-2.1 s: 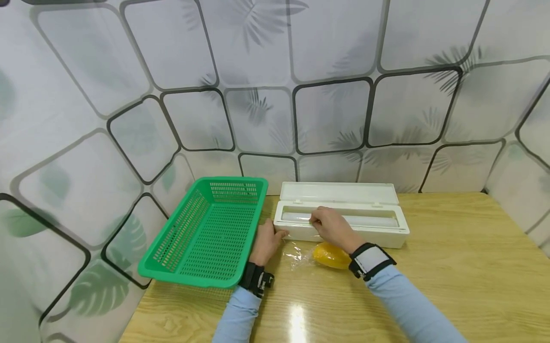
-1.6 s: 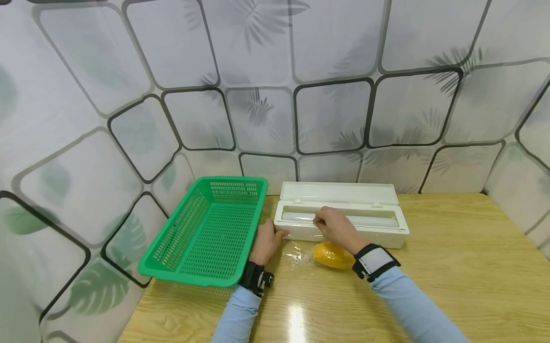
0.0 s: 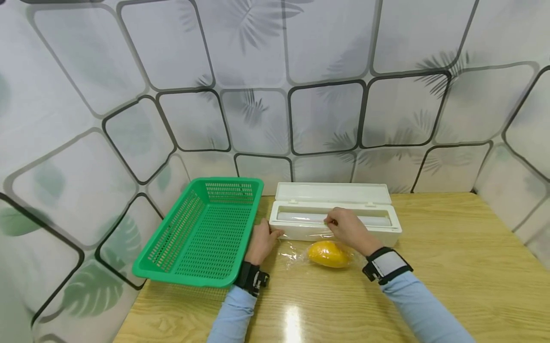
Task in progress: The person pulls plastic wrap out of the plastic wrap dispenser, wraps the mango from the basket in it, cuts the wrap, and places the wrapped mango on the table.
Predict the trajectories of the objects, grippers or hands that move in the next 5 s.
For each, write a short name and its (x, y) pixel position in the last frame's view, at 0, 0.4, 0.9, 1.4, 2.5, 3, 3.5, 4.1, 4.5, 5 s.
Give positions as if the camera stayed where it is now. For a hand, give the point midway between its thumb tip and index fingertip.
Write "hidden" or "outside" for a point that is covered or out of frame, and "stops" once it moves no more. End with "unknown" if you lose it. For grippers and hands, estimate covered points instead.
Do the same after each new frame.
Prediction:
right hand: (326, 223) (327, 224) (328, 224) (332, 225) (346, 225) (352, 225) (356, 226) (362, 227) stops

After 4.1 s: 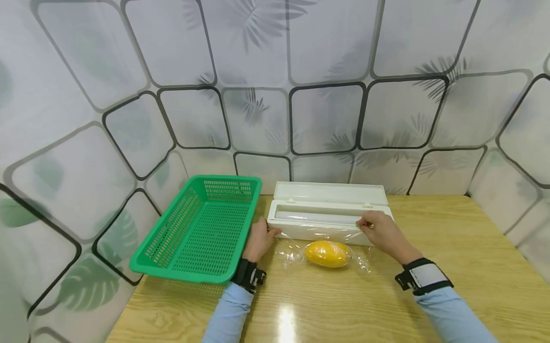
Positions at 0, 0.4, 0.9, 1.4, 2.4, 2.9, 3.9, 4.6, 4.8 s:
right hand: (359, 227) (361, 227) (362, 226) (367, 227) (379, 227) (381, 227) (390, 228) (380, 233) (347, 250)

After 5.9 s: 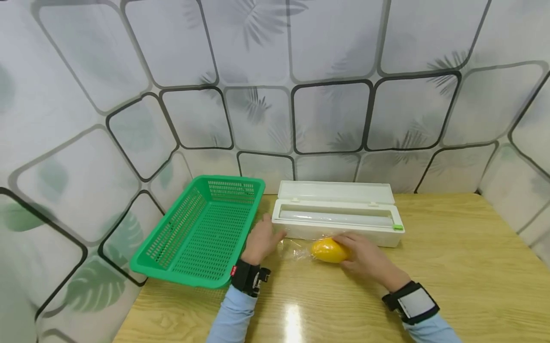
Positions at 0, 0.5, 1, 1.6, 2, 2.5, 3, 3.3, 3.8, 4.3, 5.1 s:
sheet of clear plastic wrap: (321, 249) (324, 253) (325, 252) (337, 251) (338, 251) (339, 256) (334, 251) (333, 249) (338, 250) (336, 248) (338, 244)
left hand: (278, 227) (279, 232) (291, 233) (333, 250) (334, 250) (333, 253) (333, 245) (332, 250) (329, 247) (330, 247) (328, 234)

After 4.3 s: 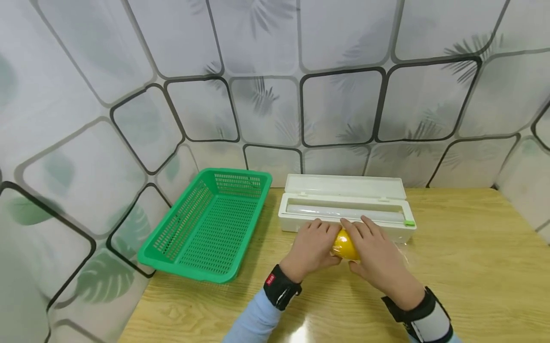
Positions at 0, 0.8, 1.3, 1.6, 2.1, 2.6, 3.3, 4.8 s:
yellow mango: (345, 245) (346, 241) (347, 241) (349, 243) (355, 250) (359, 252) (346, 236) (335, 250)
sheet of clear plastic wrap: (345, 245) (346, 241) (347, 241) (349, 243) (355, 250) (359, 252) (346, 236) (335, 250)
left hand: (338, 243) (337, 230) (336, 229) (337, 231) (340, 239) (344, 242) (344, 218) (345, 239)
right hand: (347, 242) (348, 241) (347, 240) (347, 243) (343, 248) (344, 252) (349, 233) (337, 251)

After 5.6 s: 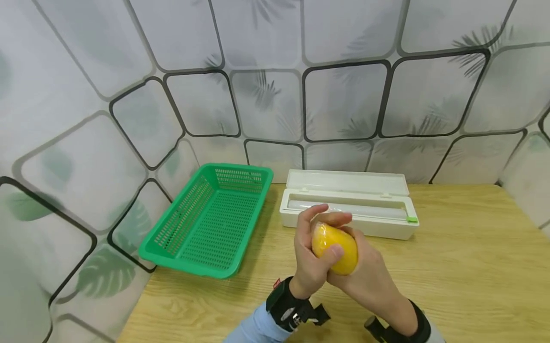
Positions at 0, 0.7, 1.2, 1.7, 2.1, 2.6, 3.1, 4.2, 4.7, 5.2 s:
yellow mango: (334, 248) (336, 253) (334, 259) (347, 238) (348, 246) (348, 239) (348, 242) (351, 236) (359, 235) (354, 245)
sheet of clear plastic wrap: (334, 248) (336, 253) (334, 259) (347, 238) (348, 246) (348, 239) (348, 242) (351, 236) (359, 235) (354, 245)
left hand: (334, 226) (335, 234) (330, 242) (348, 225) (339, 242) (340, 237) (342, 244) (343, 233) (354, 235) (359, 242)
right hand: (331, 250) (332, 252) (331, 259) (352, 238) (352, 239) (357, 235) (352, 236) (350, 233) (358, 216) (363, 221)

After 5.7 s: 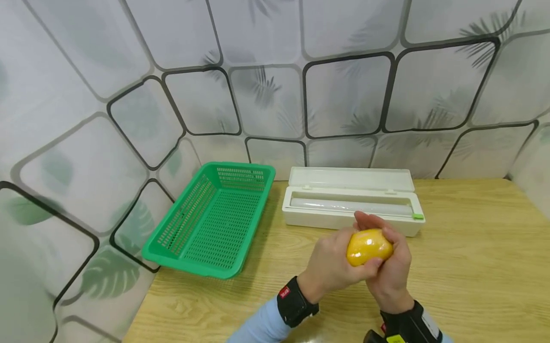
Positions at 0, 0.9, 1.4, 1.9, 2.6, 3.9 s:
yellow mango: (369, 248) (362, 249) (347, 232) (348, 242) (350, 248) (352, 259)
sheet of clear plastic wrap: (369, 248) (362, 249) (347, 232) (348, 242) (350, 248) (352, 259)
left hand: (369, 250) (360, 245) (348, 227) (344, 220) (346, 247) (343, 258)
right hand: (375, 220) (376, 223) (382, 213) (348, 244) (354, 249) (356, 261)

